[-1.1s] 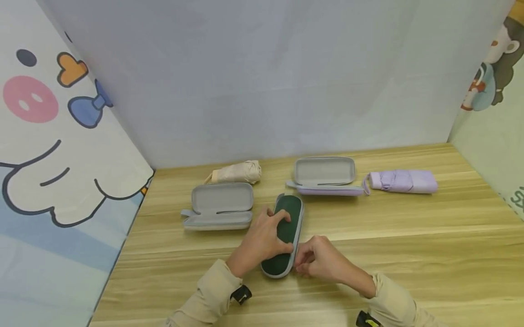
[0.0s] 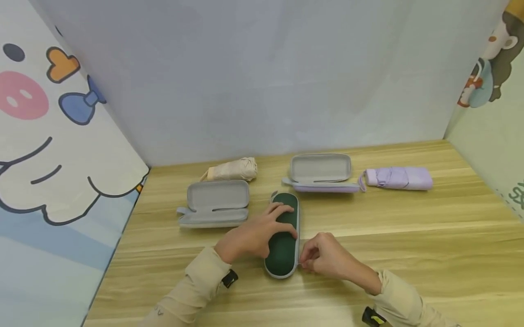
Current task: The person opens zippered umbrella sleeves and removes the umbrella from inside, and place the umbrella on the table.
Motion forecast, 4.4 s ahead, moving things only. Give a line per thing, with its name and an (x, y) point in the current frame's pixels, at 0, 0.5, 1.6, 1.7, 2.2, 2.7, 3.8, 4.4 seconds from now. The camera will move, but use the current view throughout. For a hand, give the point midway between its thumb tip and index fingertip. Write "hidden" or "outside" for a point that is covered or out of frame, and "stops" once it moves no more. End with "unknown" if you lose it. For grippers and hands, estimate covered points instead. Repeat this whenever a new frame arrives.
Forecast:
dark green zippered umbrella case: (282, 235) (285, 235) (295, 233) stops
left hand: (275, 237) (281, 238) (294, 233) (294, 233) (295, 231) (296, 230) (298, 226) (298, 226)
right hand: (299, 259) (307, 256) (325, 249) (326, 248) (328, 248) (331, 246) stops

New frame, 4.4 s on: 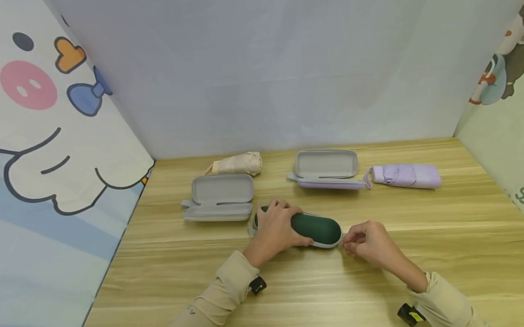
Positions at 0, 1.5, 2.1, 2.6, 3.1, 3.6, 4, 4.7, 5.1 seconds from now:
left hand: (303, 222) (304, 219) (287, 220) (277, 221) stops
right hand: (338, 241) (332, 241) (334, 233) (336, 234) (336, 239) (332, 239) (326, 240) (321, 241) (317, 240)

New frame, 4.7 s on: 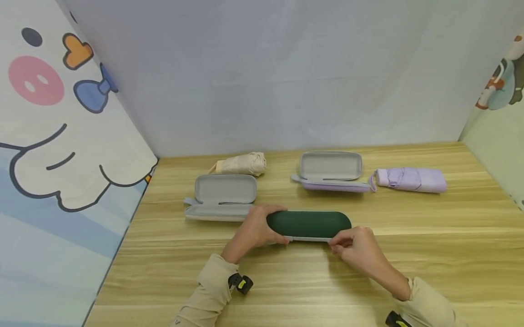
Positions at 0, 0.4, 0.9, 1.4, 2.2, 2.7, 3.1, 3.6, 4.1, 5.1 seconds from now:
right hand: (325, 243) (321, 242) (315, 242) (310, 242) (306, 241) (302, 241) (300, 241) (296, 241) (290, 240) (298, 230)

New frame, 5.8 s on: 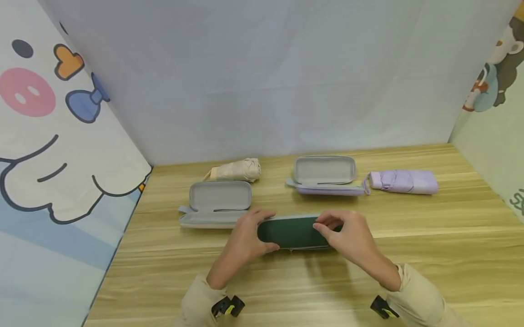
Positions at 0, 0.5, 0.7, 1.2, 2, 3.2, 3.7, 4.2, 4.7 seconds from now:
dark green zippered umbrella case: (301, 233) (304, 235) (305, 237) (306, 239) (307, 243) (302, 241) stops
dark green folded umbrella: hidden (305, 224) (305, 224) (305, 224) (304, 230) (306, 227) (312, 221) (329, 215) (356, 210)
left hand: (274, 226) (275, 235) (275, 239) (274, 247) (274, 251) (270, 251) stops
right hand: (308, 223) (325, 212) (328, 211) (323, 221) (317, 228) (320, 221) (329, 216) (349, 208) (375, 204)

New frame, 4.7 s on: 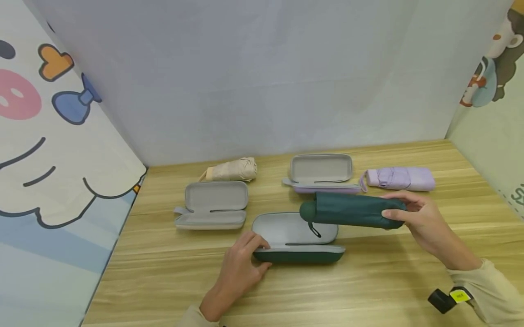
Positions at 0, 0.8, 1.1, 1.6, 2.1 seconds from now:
dark green folded umbrella: (353, 211) (386, 209) (397, 212) (406, 217) (400, 218)
right hand: (373, 203) (401, 201) (409, 204) (418, 206) (408, 207)

